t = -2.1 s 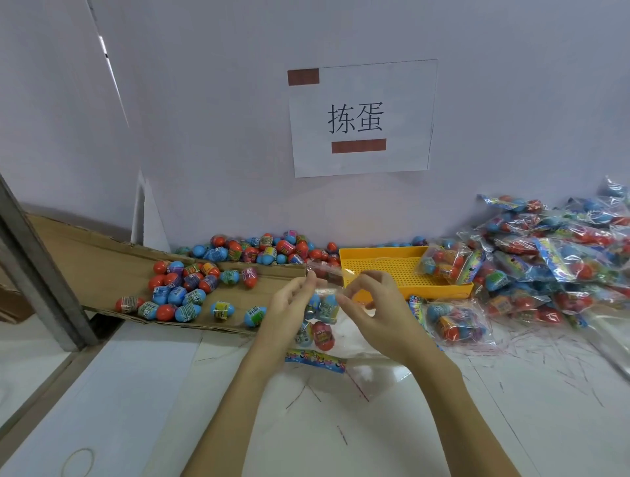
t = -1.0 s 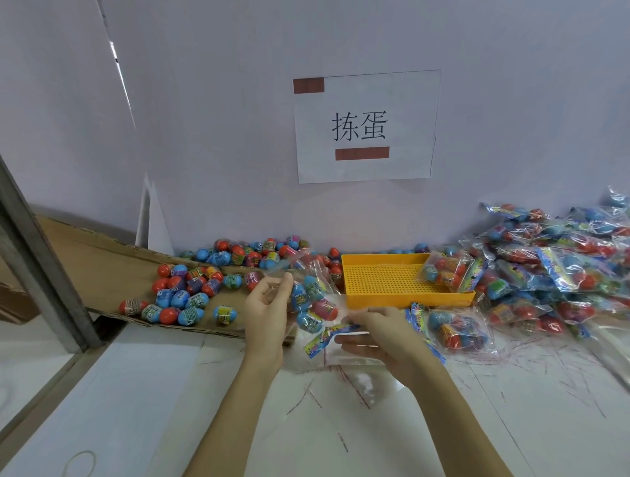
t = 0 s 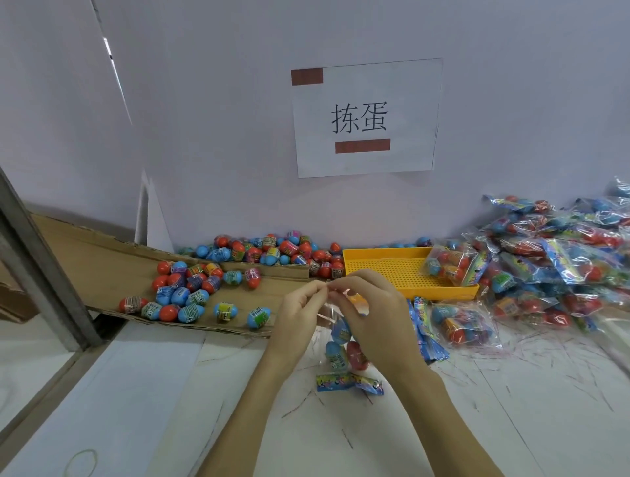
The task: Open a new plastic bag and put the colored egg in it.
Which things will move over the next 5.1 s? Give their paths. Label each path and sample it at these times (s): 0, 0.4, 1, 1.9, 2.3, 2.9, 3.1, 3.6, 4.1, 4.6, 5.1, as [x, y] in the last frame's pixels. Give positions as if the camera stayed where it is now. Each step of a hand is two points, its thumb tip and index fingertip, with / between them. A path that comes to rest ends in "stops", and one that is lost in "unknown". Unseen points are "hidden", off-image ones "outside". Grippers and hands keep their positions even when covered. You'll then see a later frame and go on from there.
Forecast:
clear plastic bag of colored eggs: [344, 346] [341, 349] [342, 355] [337, 354] [332, 359] [331, 360] [330, 360] [303, 334] [277, 310] [318, 328] [325, 328]
left hand: [324, 286]/[343, 290] [334, 296]/[343, 299] [336, 297]/[346, 301] [333, 295]/[344, 302] [328, 304]/[339, 311] [327, 306]/[338, 314] [327, 306]/[338, 317] [289, 281]/[304, 291] [243, 271]/[259, 271] [290, 281]/[304, 286] [297, 282]/[309, 286]
right hand: [333, 291]/[330, 284] [340, 290]/[334, 288] [342, 298]/[339, 295] [340, 295]/[336, 291] [338, 305]/[333, 303] [341, 299]/[336, 301] [341, 300]/[336, 300] [387, 290]/[385, 287] [370, 303]/[373, 302] [376, 298]/[367, 290] [335, 294]/[334, 290]

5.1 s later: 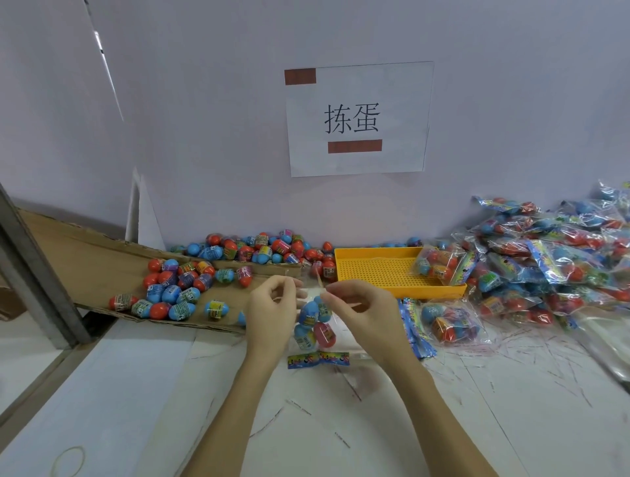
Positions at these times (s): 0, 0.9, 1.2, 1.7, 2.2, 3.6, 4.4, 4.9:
clear plastic bag of colored eggs: [315, 326] [327, 325] [328, 328] [331, 329] [330, 334] [330, 330] [323, 316] [331, 315]
left hand: [288, 280]/[300, 284] [304, 292]/[307, 287] [304, 289]/[306, 285] [303, 294]/[304, 287] [302, 301]/[304, 292] [306, 300]/[305, 289] [303, 286]/[304, 280] [305, 281]/[313, 291]
right hand: [325, 292]/[324, 288] [353, 285]/[350, 284] [354, 289]/[351, 287] [357, 289]/[354, 285] [359, 294]/[354, 287] [355, 301]/[357, 286] [336, 290]/[333, 294] [348, 277]/[340, 290]

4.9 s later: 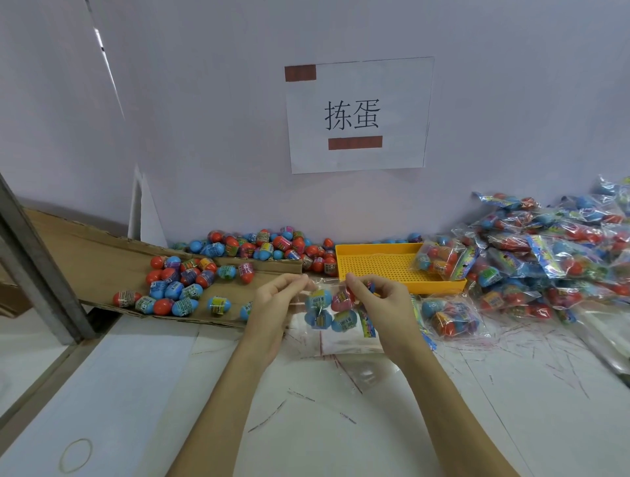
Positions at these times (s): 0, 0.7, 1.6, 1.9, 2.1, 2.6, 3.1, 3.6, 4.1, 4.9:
clear plastic bag of colored eggs: [332, 310] [328, 280] [331, 303] [322, 307] [333, 330] [338, 310] [338, 310] [342, 311] [340, 317] [334, 309]
left hand: [306, 277]/[315, 287] [297, 268]/[319, 273] [307, 280]/[309, 276] [304, 279]/[304, 276] [328, 294]/[322, 279] [320, 283]/[322, 286] [314, 274]/[321, 276] [311, 276]/[320, 278] [309, 275]/[325, 282] [303, 289]/[312, 279]
right hand: [349, 273]/[341, 285] [355, 273]/[339, 269] [354, 271]/[345, 297] [350, 282]/[343, 303] [335, 291]/[327, 294] [352, 275]/[347, 283] [354, 270]/[351, 272] [366, 269]/[356, 280] [340, 286]/[338, 284] [356, 276]/[352, 287]

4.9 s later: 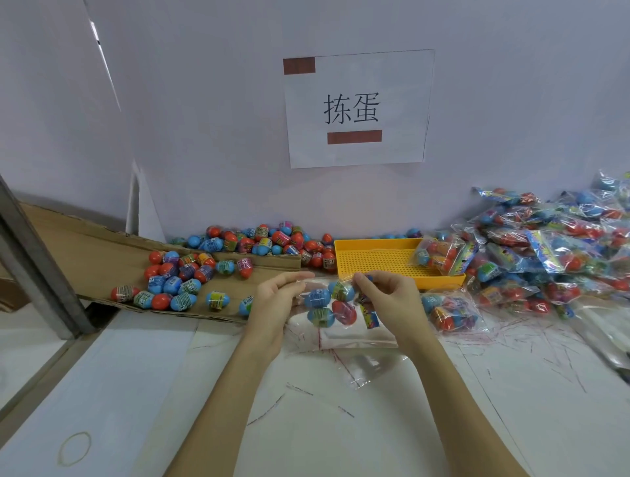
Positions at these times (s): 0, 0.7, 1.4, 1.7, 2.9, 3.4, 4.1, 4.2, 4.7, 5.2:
clear plastic bag of colored eggs: [333, 304] [328, 295] [345, 328] [323, 284] [337, 278] [317, 280] [336, 313] [337, 313] [325, 300] [327, 307]
left hand: [302, 284]/[310, 274] [294, 271]/[298, 275] [334, 279]/[343, 296] [293, 271]/[309, 278] [299, 261]/[283, 276] [308, 270]/[314, 267] [309, 264]/[311, 286] [313, 269]/[309, 295] [279, 252]/[285, 273] [318, 278]/[324, 280]
right hand: [355, 271]/[350, 282] [358, 265]/[351, 277] [348, 274]/[340, 275] [355, 261]/[340, 266] [356, 262]/[354, 258] [352, 262]/[358, 249] [346, 270]/[343, 285] [351, 264]/[344, 282] [346, 272]/[342, 287] [330, 276]/[347, 268]

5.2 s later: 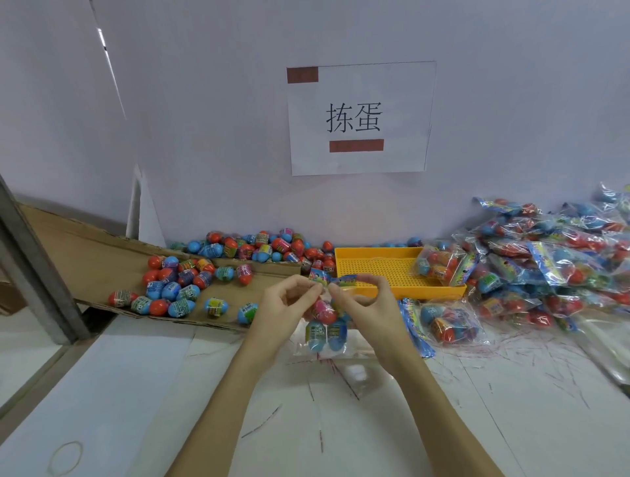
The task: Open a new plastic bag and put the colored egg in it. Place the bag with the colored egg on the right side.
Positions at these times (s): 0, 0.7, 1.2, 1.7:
clear plastic bag of colored eggs: [326, 317] [333, 313] [390, 259] [559, 235]
left hand: [318, 287]/[324, 288] [306, 290]/[314, 294] [279, 262]/[282, 266] [347, 335]/[353, 327]
right hand: [330, 285]/[347, 277] [352, 278]/[346, 306] [388, 259]/[380, 258] [368, 280]/[353, 285]

